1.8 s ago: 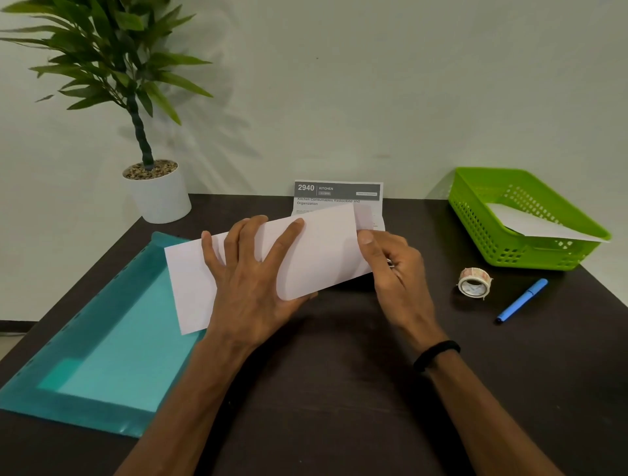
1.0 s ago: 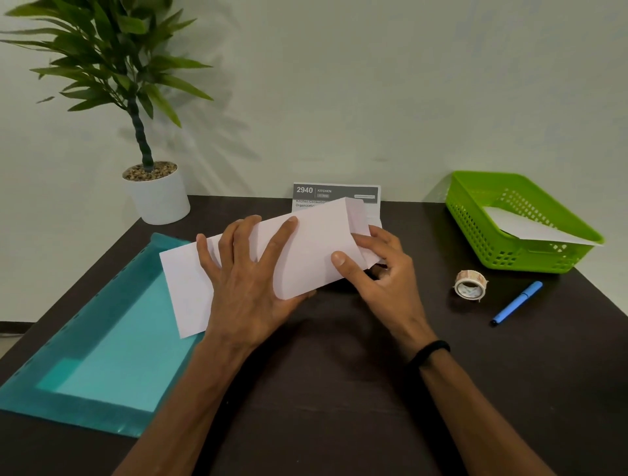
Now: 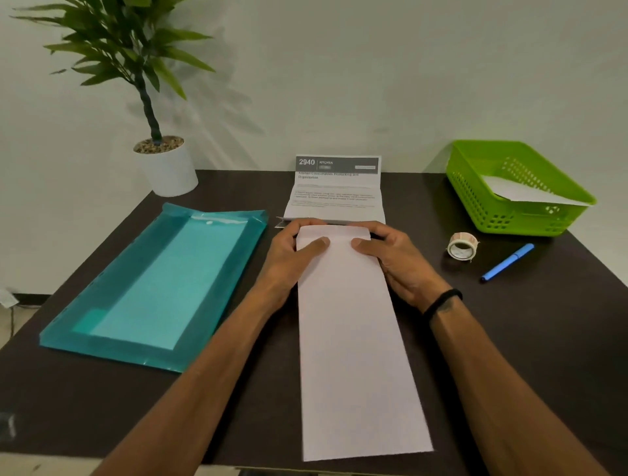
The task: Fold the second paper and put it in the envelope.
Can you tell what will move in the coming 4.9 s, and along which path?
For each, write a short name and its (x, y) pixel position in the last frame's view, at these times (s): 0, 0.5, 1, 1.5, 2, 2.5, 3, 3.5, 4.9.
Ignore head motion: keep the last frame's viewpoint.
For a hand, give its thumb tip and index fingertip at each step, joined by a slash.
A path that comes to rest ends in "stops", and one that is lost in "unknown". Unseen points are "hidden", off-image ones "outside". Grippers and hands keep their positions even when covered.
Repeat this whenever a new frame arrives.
white envelope: (351, 329) (341, 340) (345, 336) (357, 331) (360, 336) (362, 341) (362, 341) (352, 325) (356, 297)
left hand: (326, 240)/(322, 224) (325, 242)/(330, 241) (330, 244)/(324, 225) (306, 238)/(314, 211) (325, 238)/(323, 217) (309, 233)/(314, 215) (308, 236)/(312, 212) (300, 243)/(303, 209) (254, 270)/(270, 266)
right hand: (353, 246)/(348, 231) (351, 253)/(342, 241) (339, 247)/(347, 228) (367, 236)/(363, 219) (346, 237)/(351, 234) (371, 235)/(353, 227) (374, 236)/(356, 221) (359, 222)/(359, 219) (379, 308)/(355, 298)

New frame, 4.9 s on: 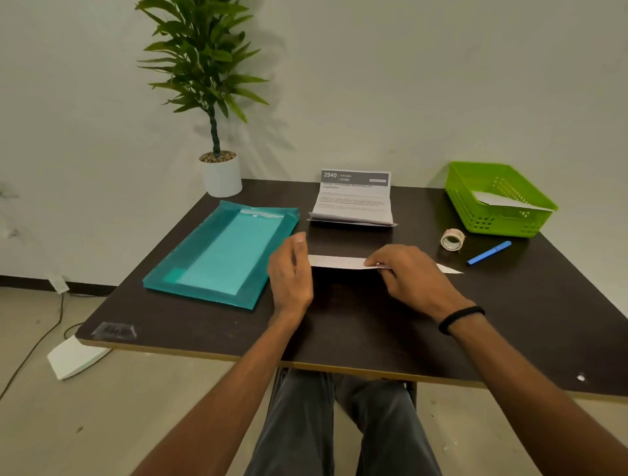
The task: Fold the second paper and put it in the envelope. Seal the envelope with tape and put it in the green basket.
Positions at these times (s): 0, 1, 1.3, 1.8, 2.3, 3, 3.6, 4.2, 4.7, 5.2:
white envelope: (368, 263) (368, 279) (363, 273) stops
patterned tape roll: (452, 239) (452, 239) (452, 239) (444, 231) (388, 227) (381, 223) (383, 227) (381, 227) (377, 233) (376, 235)
left hand: (299, 236)/(309, 237) (333, 283)/(326, 264) (346, 263)/(335, 253) (393, 235)/(394, 224) (393, 240)/(383, 206) (386, 228)/(382, 213) (388, 232)/(383, 215) (386, 234)/(379, 217) (381, 237)/(373, 224) (376, 241)/(370, 225)
right hand: (384, 271)/(367, 265) (394, 279)/(406, 257) (443, 250)/(458, 231) (443, 228)/(453, 216) (397, 220)/(391, 225) (395, 222)/(392, 223) (397, 226)/(395, 227) (398, 223)/(392, 226) (403, 222)/(401, 223) (404, 226)/(422, 222)

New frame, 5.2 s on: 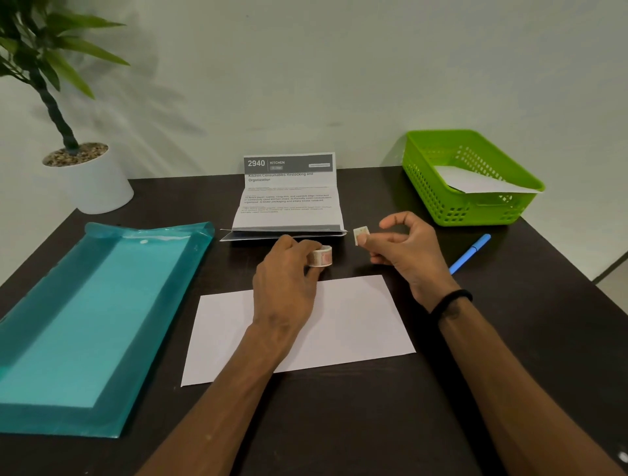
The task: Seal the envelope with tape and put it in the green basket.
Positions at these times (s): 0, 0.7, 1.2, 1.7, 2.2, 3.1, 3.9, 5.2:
patterned tape roll: (320, 256) (314, 251) (310, 247) stops
small piece of patterned tape: (361, 236) (343, 242) (344, 246) (351, 248) (379, 275) (374, 282) (376, 284) (371, 286)
left hand: (322, 261)/(312, 238) (346, 242)/(335, 226) (339, 248)/(333, 236) (343, 254)/(336, 243) (366, 282)/(361, 267) (357, 286)/(372, 274) (358, 287)/(370, 280) (362, 290)/(377, 281)
right hand: (358, 237)/(382, 228) (352, 243)/(352, 236) (348, 246)/(351, 236) (358, 244)/(361, 239) (381, 276)/(381, 270) (382, 291)/(378, 275) (379, 281)/(379, 276) (371, 289)/(375, 281)

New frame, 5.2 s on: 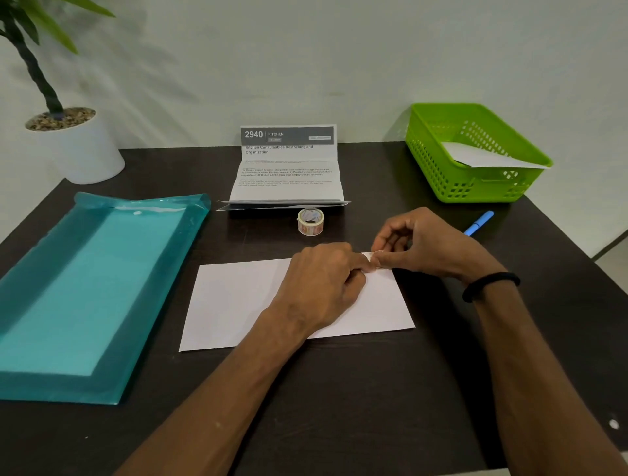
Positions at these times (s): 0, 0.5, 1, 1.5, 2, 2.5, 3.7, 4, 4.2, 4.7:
white envelope: (296, 300) (296, 300) (296, 300) (296, 300) (296, 300) (296, 300) (290, 302) (293, 264) (314, 207) (408, 153)
small piece of patterned tape: (372, 260) (376, 260) (377, 260) (378, 258) (379, 260) (377, 261) (373, 240) (371, 147) (358, 39) outside
left hand: (363, 263)/(378, 256) (361, 266)/(373, 257) (358, 256)/(372, 236) (356, 259)/(370, 243) (358, 258)/(369, 241) (341, 245)/(345, 235) (239, 279)/(233, 268) (225, 254)/(224, 245) (243, 224)/(237, 219) (361, 272)/(349, 213)
right hand: (372, 263)/(376, 256) (371, 254)/(379, 242) (378, 257)/(377, 240) (367, 269)/(367, 237) (382, 261)/(376, 234) (383, 282)/(368, 236) (393, 324)/(410, 289) (373, 319)/(393, 292) (323, 322)/(334, 304) (428, 265)/(428, 255)

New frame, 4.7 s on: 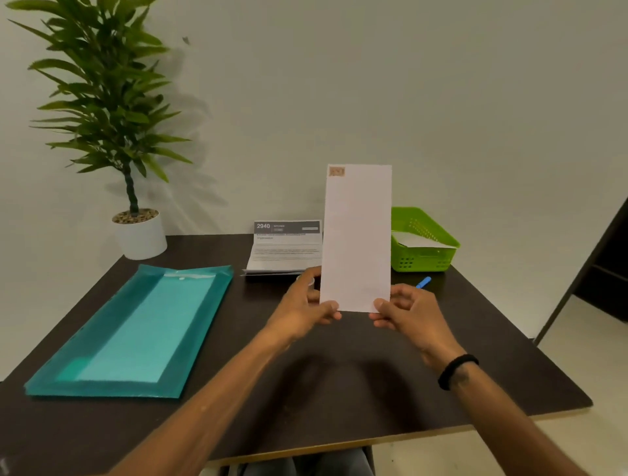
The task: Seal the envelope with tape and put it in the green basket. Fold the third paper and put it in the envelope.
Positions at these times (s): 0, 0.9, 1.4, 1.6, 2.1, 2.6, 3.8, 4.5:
white envelope: (357, 238) (416, 229) (422, 238) (428, 240) (414, 238) (407, 238) (416, 240) (416, 240)
left hand: (338, 306)/(329, 272) (414, 251)/(410, 244) (421, 254)/(420, 250) (424, 253)/(424, 250) (423, 252)/(407, 244) (357, 265)/(349, 246) (284, 291)/(292, 268) (300, 291)/(297, 275)
right hand: (377, 302)/(377, 296) (451, 252)/(456, 248) (462, 259)/(467, 253) (468, 256)/(472, 252) (446, 249)/(447, 250) (415, 251)/(416, 240) (297, 286)/(310, 272) (326, 276)/(336, 259)

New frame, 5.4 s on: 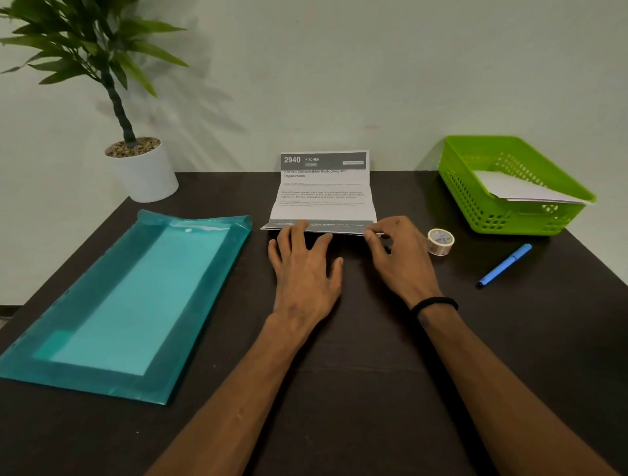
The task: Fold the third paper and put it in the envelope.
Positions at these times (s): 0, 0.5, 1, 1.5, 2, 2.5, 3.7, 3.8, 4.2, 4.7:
printed sheet headed 2940: (323, 194) (325, 195) (326, 211) (327, 270) (330, 318) (348, 302) (333, 304) (333, 301) (351, 283) (344, 261)
left hand: (337, 261)/(328, 234) (339, 260)/(330, 231) (221, 227)/(270, 236) (270, 241)/(281, 241) (281, 265)/(280, 247) (274, 245)/(289, 247) (294, 260)/(282, 235) (298, 263)/(279, 230) (302, 262)/(294, 244) (277, 254)/(283, 244)
right hand: (369, 233)/(368, 229) (384, 234)/(376, 230) (416, 241)/(411, 237) (436, 373)/(421, 363) (403, 250)/(425, 231) (381, 242)/(382, 229) (367, 265)/(382, 218) (364, 275)/(382, 217) (380, 252)/(390, 226) (387, 251)/(387, 240)

